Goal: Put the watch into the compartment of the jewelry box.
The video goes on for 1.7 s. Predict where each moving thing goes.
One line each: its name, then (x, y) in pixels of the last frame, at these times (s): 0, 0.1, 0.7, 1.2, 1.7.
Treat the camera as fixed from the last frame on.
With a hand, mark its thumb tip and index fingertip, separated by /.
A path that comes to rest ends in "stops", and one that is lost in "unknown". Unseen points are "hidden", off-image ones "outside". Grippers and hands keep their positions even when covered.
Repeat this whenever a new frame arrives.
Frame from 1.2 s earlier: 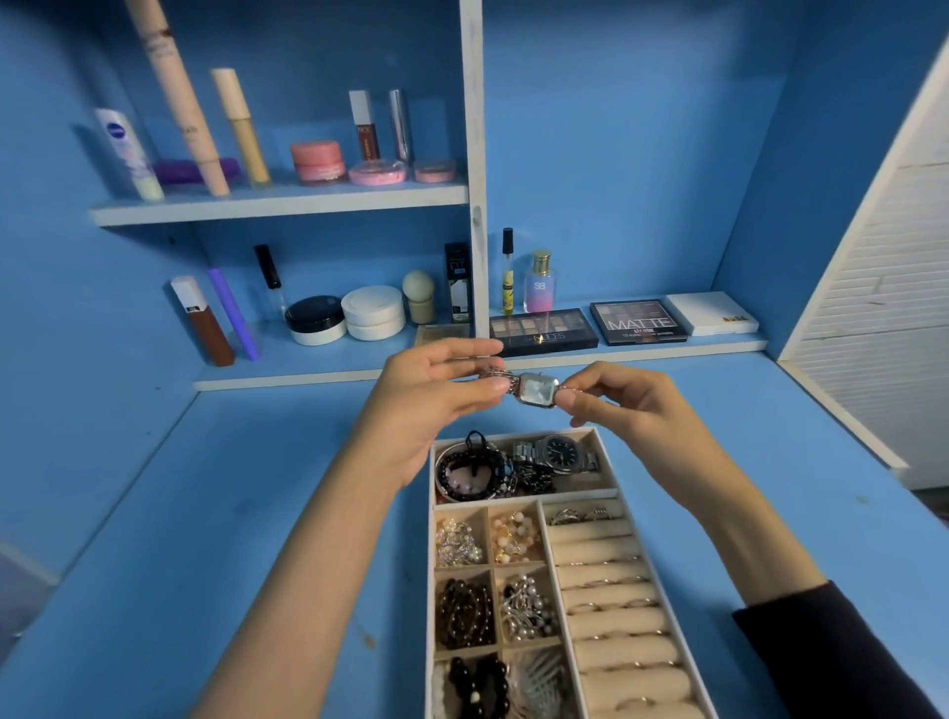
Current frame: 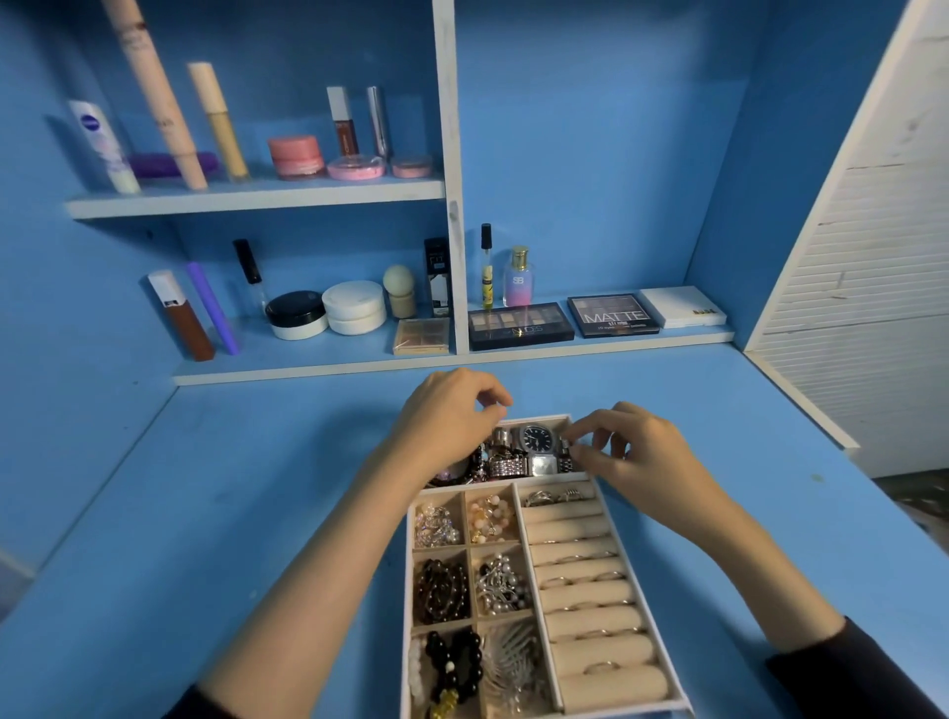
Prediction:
white compartmented jewelry box: (523, 551) (523, 551) (520, 529) (491, 475) (516, 493)
left hand: (505, 403)/(514, 400) (504, 403)/(513, 404) (478, 405)/(475, 413) (366, 443)/(391, 432) (378, 463)/(388, 448)
right hand: (571, 445)/(560, 441) (583, 437)/(573, 439) (614, 424)/(604, 431) (611, 432)/(586, 428) (630, 455)/(606, 426)

